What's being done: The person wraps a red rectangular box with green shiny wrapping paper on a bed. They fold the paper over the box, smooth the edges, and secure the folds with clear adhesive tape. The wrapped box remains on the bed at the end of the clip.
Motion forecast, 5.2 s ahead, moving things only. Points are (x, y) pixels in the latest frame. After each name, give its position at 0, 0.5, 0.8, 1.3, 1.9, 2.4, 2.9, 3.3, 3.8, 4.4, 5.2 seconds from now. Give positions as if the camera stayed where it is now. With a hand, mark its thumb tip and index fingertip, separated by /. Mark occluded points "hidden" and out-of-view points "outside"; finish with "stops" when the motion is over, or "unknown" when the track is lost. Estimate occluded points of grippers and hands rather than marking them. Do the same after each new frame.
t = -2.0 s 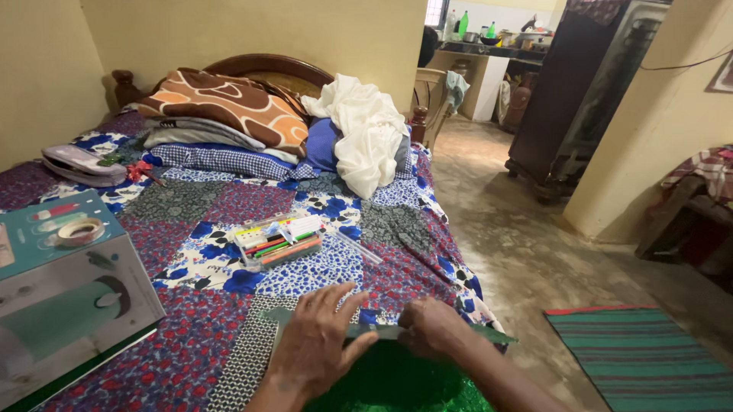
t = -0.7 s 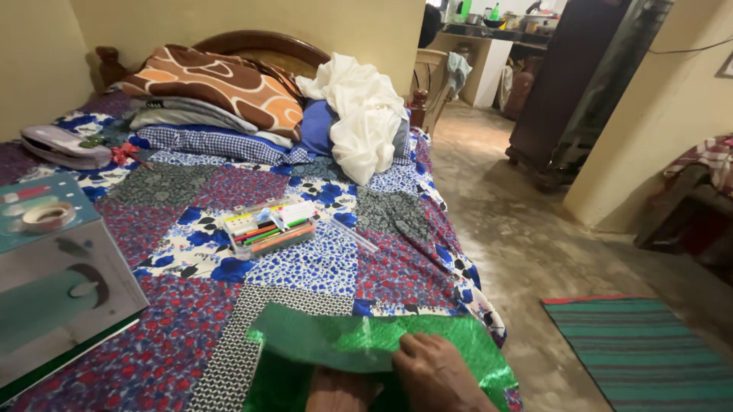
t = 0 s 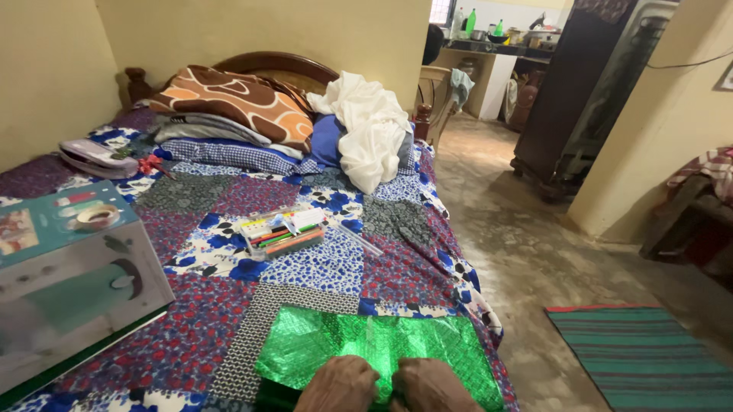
green shiny wrapping paper with white back: (378, 356) (383, 362) (382, 365) (368, 341) (375, 323) (375, 323) (362, 323) (353, 323) (355, 324) (368, 311) (403, 327)
left hand: (373, 393)/(375, 375) (389, 386)/(374, 344) outside/(367, 347) (351, 382)/(345, 321) (366, 376)/(355, 331) (378, 378)/(363, 319) (318, 335)/(328, 312) (337, 339)/(319, 323) (319, 342)/(321, 326) (398, 324)/(399, 302) (411, 358)/(385, 310)
right hand: (401, 398)/(408, 394) (395, 378)/(397, 342) (395, 381)/(407, 343) outside/(391, 347) (371, 340)/(395, 305) (406, 332)/(426, 315) (388, 336)/(399, 305) (361, 348)/(371, 313) (360, 361)/(381, 321) (397, 332)/(402, 301) (507, 342)/(507, 336)

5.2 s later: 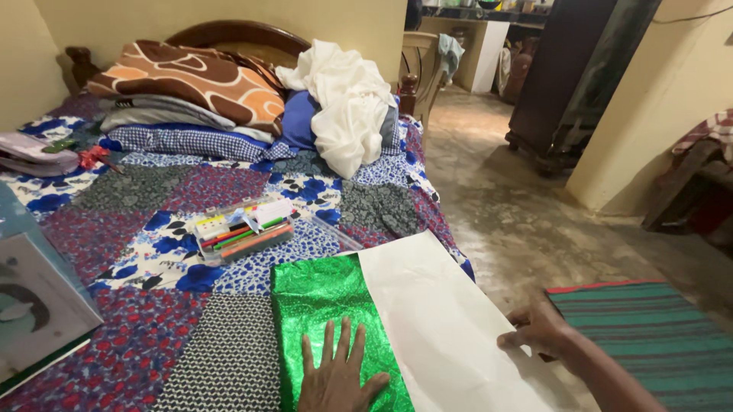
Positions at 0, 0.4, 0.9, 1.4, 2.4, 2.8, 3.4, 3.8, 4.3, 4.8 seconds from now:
green shiny wrapping paper with white back: (384, 334) (386, 334) (360, 326) (359, 322) (358, 322) (354, 321) (344, 332) (361, 348) (364, 356) (350, 355)
left hand: (392, 373)/(359, 320) (401, 374)/(371, 322) (361, 368)/(337, 322) (343, 339)/(334, 309) (358, 376)/(323, 321) (353, 364)/(322, 320) (363, 350)/(343, 295) (359, 362)/(339, 310) (361, 408)/(336, 306) outside/(334, 323)
right hand: (503, 344)/(502, 335) (423, 339)/(425, 305) (376, 362)/(374, 329) (381, 366)/(372, 330) (383, 337)/(399, 311) (377, 337)/(397, 311) (364, 338)/(354, 300) (359, 360)/(352, 308) (367, 377)/(367, 311) outside/(366, 313)

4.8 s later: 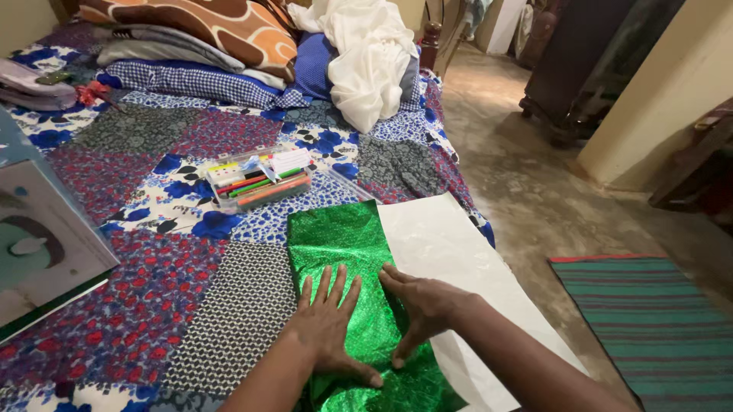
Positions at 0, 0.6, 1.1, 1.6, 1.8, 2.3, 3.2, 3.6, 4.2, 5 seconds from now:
green shiny wrapping paper with white back: (395, 303) (397, 286) (387, 262) (388, 252) (376, 250) stops
left hand: (375, 388)/(353, 276) (353, 373)/(349, 262) (337, 329)/(346, 268) (345, 303)/(345, 266) (355, 304)/(342, 256) (279, 284)/(247, 206) (5, 256)/outside outside outside outside
right hand: (403, 367)/(385, 268) (385, 361)/(382, 264) (373, 344)/(383, 264) (365, 301)/(387, 257) (364, 290)/(389, 246) (279, 264)/(291, 238) (74, 240)/(87, 210) (4, 235)/(6, 193) outside outside

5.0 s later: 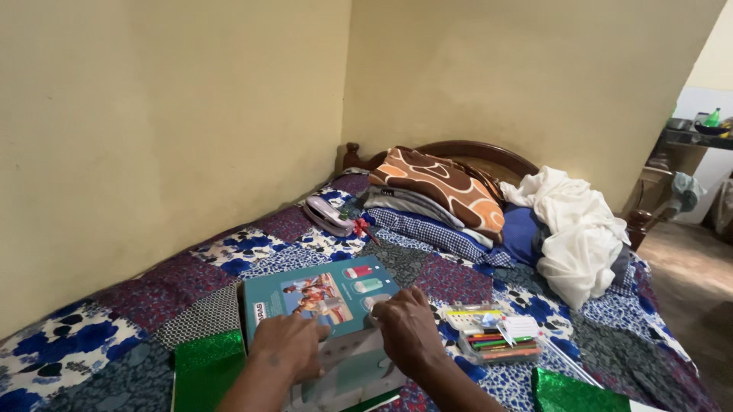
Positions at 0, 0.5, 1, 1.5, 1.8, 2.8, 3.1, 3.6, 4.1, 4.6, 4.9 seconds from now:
roll of clear adhesive tape: (416, 314) (439, 335) (512, 373) outside outside outside outside outside outside outside outside
left hand: (317, 373)/(318, 344) (353, 361)/(340, 321) (504, 376)/(489, 377) (605, 396)/(595, 397) (620, 409)/(617, 393) outside/(629, 397) outside/(626, 407) outside/(609, 410) (620, 406)/(598, 408) (671, 393)/(654, 405) (646, 384)/(621, 391)
right hand: (383, 316)/(375, 325) (442, 342)/(439, 344) (512, 387)/(515, 375) outside outside/(684, 411) outside outside outside outside outside outside/(681, 395)

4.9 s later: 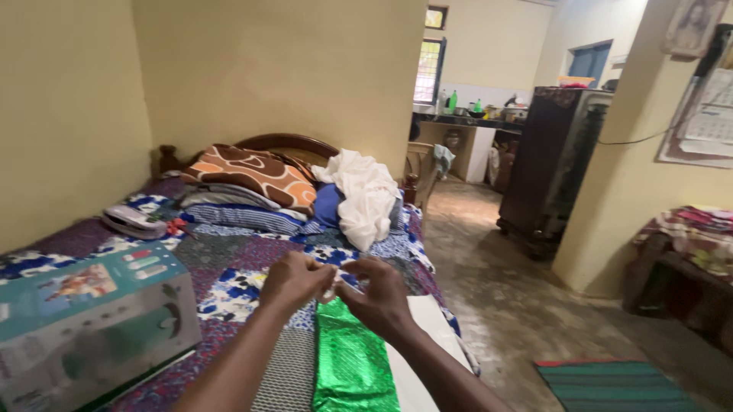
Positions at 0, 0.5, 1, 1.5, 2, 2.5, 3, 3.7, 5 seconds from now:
roll of clear adhesive tape: (329, 288) (343, 289) (349, 293) (353, 305) hidden hidden hidden hidden hidden
left hand: (335, 269)/(327, 280) (350, 257)/(338, 282) (357, 288)/(345, 266) (360, 291)/(352, 301) (365, 327)/(348, 329) (360, 325)/(325, 347) (357, 342)/(325, 354) (365, 354)/(347, 354) (371, 355)/(359, 356)
right hand: (338, 285)/(345, 267) (350, 275)/(351, 272) (361, 276)/(361, 280) (365, 282)/(364, 290) (367, 305)/(373, 314) (373, 314)/(371, 320) (378, 344)/(378, 350) (383, 362)/(390, 368) (389, 363)/(392, 368)

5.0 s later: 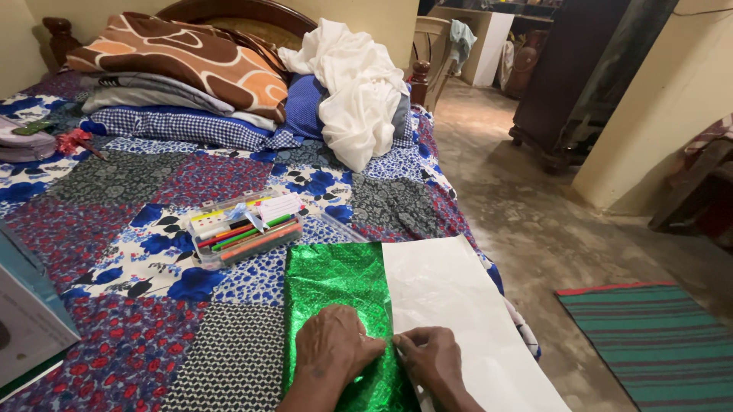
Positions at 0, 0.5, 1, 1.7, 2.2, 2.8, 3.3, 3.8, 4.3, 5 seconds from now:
left hand: (374, 340)/(356, 340) (383, 344)/(356, 335) (381, 343)/(354, 329) (377, 333)/(364, 326) (379, 335)/(355, 341) (379, 334)/(359, 332) (361, 331)/(350, 298) (380, 371)/(378, 339) outside/(380, 384) outside
right hand: (398, 337)/(403, 341) (407, 352)/(396, 343) (410, 350)/(395, 340) (413, 342)/(407, 333) (398, 360)/(390, 346) (396, 362)/(387, 341) (405, 356)/(391, 331) (416, 357)/(405, 332) (453, 372)/(445, 340) outside

